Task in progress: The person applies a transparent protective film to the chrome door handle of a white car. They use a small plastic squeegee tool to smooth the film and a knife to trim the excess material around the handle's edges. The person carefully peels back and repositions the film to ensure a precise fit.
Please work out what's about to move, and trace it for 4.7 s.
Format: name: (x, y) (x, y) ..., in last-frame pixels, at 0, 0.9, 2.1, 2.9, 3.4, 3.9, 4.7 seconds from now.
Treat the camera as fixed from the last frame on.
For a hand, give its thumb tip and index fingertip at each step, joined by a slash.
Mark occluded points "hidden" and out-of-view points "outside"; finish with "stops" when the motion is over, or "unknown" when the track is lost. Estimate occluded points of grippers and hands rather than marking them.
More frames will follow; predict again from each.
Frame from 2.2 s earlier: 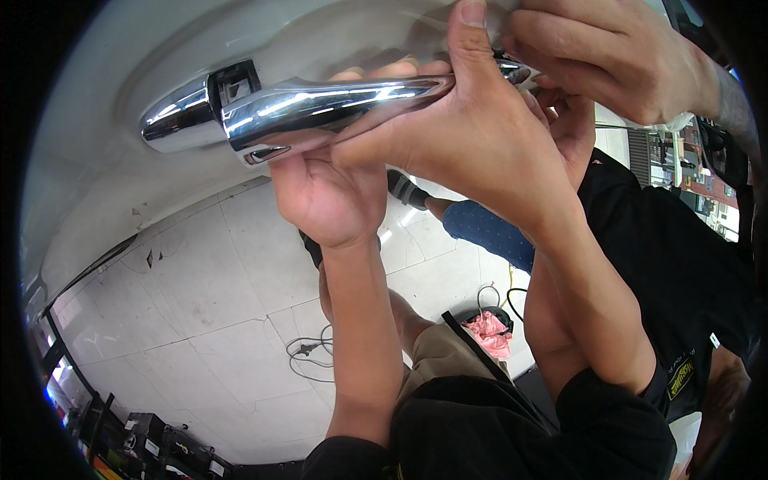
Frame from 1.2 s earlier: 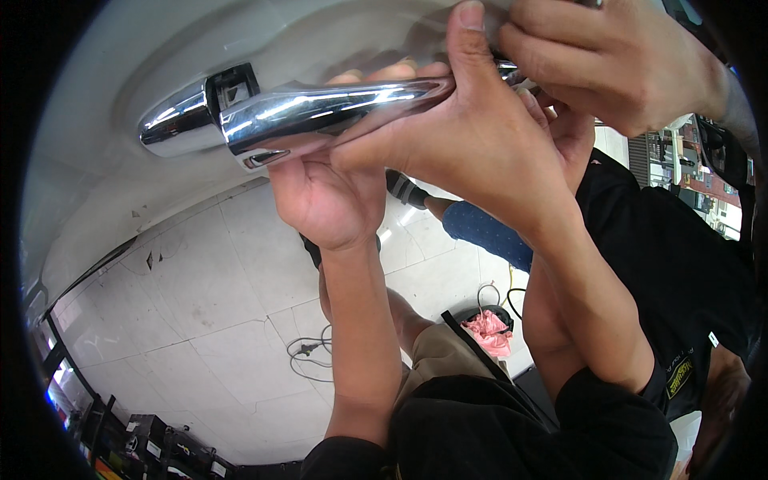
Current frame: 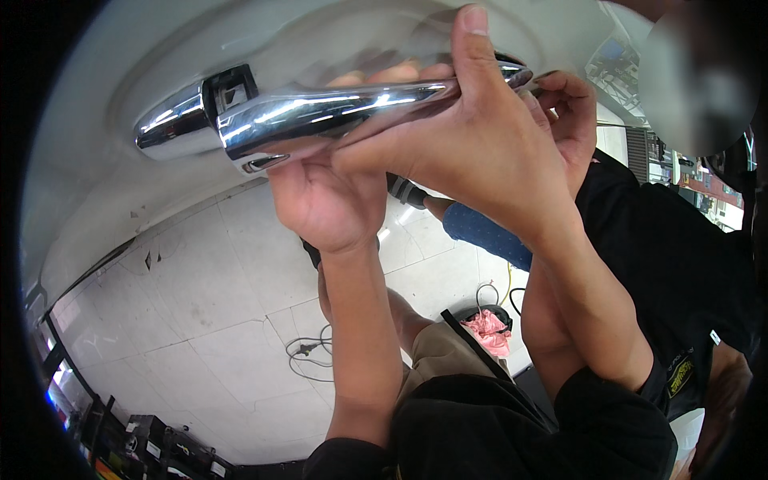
chrome car door handle: (348, 112) (398, 145) (412, 126) (350, 136) (385, 83) (376, 107) (377, 93)
left hand: (254, 142)/(318, 78) (291, 154)/(361, 111) (297, 144)/(360, 82) (297, 174)/(347, 174) (406, 92)/(374, 91) (413, 106)/(368, 109) (453, 147)/(430, 70)
right hand: (483, 104)/(500, 75) (442, 132)/(441, 113) (501, 71)/(505, 61) (463, 115)/(506, 82) (475, 107)/(487, 84) (488, 102)/(493, 73) (495, 129)/(477, 69)

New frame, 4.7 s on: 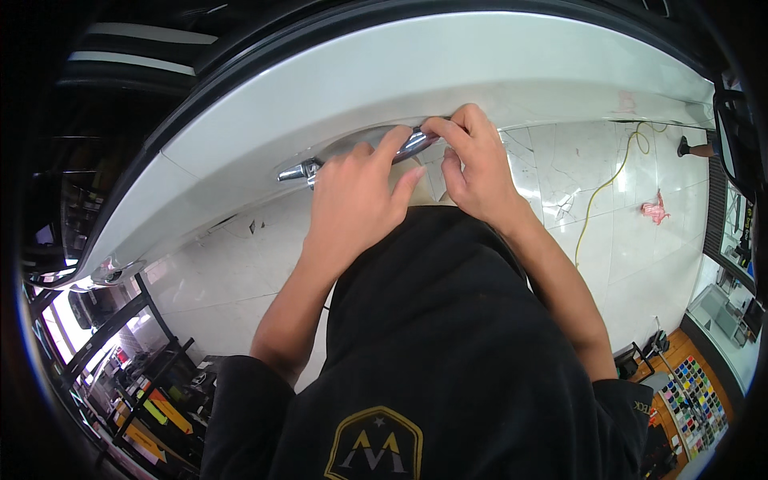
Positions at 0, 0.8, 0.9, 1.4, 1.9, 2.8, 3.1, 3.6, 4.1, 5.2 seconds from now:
left hand: (414, 174)/(403, 135) (405, 163)/(404, 136) (405, 161)/(407, 136) (403, 161)/(410, 137) (396, 161)/(413, 139) (395, 157)/(413, 137) (396, 155)/(414, 136) (394, 148)/(410, 136) (392, 151)/(413, 133) (385, 161)/(413, 131)
right hand: (454, 156)/(429, 128) (453, 140)/(446, 153) (443, 133)/(435, 156) (434, 128)/(433, 150) (439, 131)/(434, 151) (445, 129)/(438, 149) (476, 149)/(458, 130) (484, 140)/(444, 124) (453, 129)/(456, 122) (446, 125)/(464, 125)

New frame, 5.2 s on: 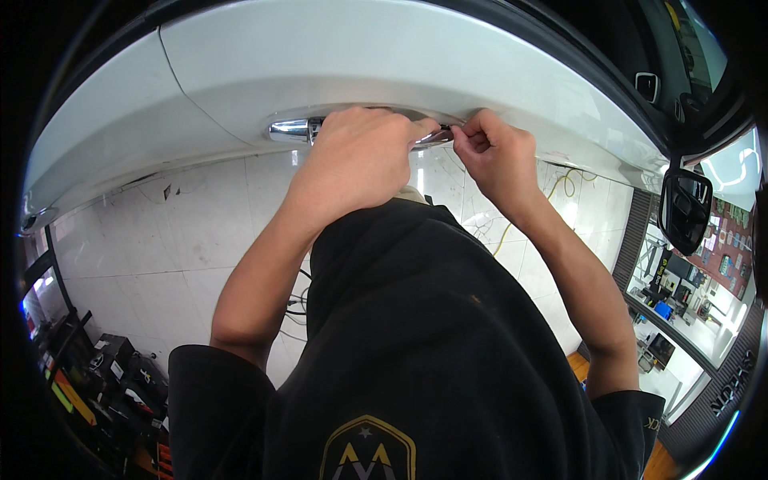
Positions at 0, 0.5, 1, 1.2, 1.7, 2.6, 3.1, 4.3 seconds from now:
chrome car door handle: (386, 140) (386, 140) (389, 138) (388, 139) (388, 140) (388, 143) (402, 140) (384, 145)
left hand: (390, 147)/(423, 127) (406, 142)/(426, 128) (399, 146)/(427, 125) (394, 147)/(427, 126) (397, 145)/(430, 127) (392, 151)/(425, 129) (391, 146)/(425, 125) (383, 161)/(397, 130)
right hand: (454, 131)/(470, 136) (456, 133)/(477, 139) (456, 131)/(479, 140) (457, 130)/(477, 135) (458, 127)/(472, 133) (460, 142)/(458, 133) (476, 180)/(475, 172) (421, 145)/(391, 140)

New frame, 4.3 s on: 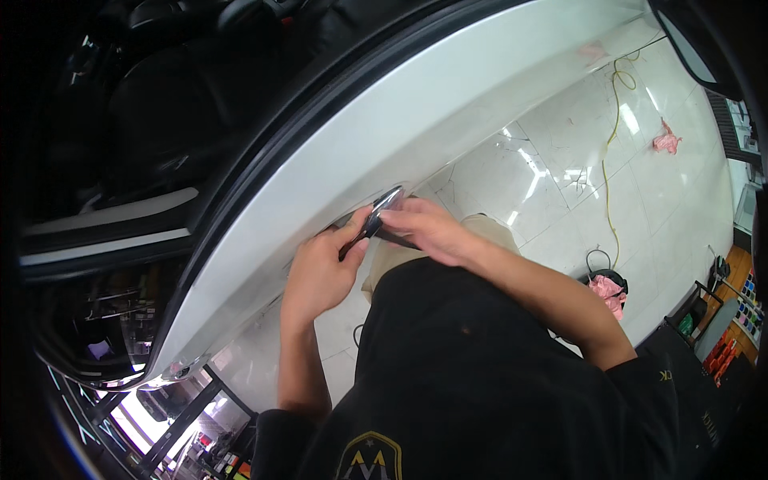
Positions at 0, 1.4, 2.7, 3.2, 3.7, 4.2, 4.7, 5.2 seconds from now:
chrome car door handle: (362, 232) (365, 221) (373, 231) (377, 231) (380, 229) (384, 222) (395, 209) (388, 207)
left hand: (367, 245)/(368, 210) (367, 208)/(373, 243) (375, 277)/(359, 243) (375, 274)/(363, 236) (373, 272)/(364, 236) (376, 265)/(371, 229) (385, 254)/(385, 213) (374, 257)/(380, 211)
right hand: (397, 204)/(379, 213) (397, 210)/(373, 219) (424, 194)/(415, 181) (421, 230)/(408, 220) (419, 225)/(408, 211) (413, 194)/(411, 186) (416, 178)/(420, 179) (411, 178)/(418, 176)

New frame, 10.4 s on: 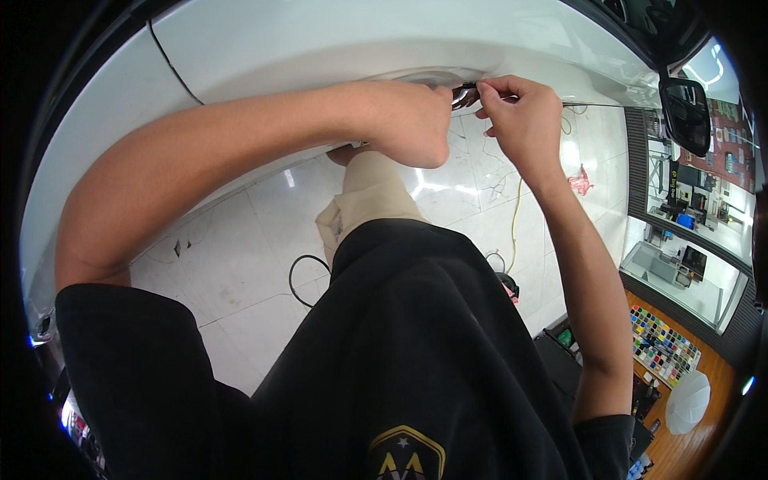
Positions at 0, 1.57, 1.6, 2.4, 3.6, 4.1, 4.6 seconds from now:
right hand: (484, 85)/(481, 88) (491, 84)/(486, 85) (491, 83)/(487, 85) (489, 87)/(481, 84) (487, 94)/(479, 82) (492, 102)/(483, 86) (494, 104)/(484, 87)

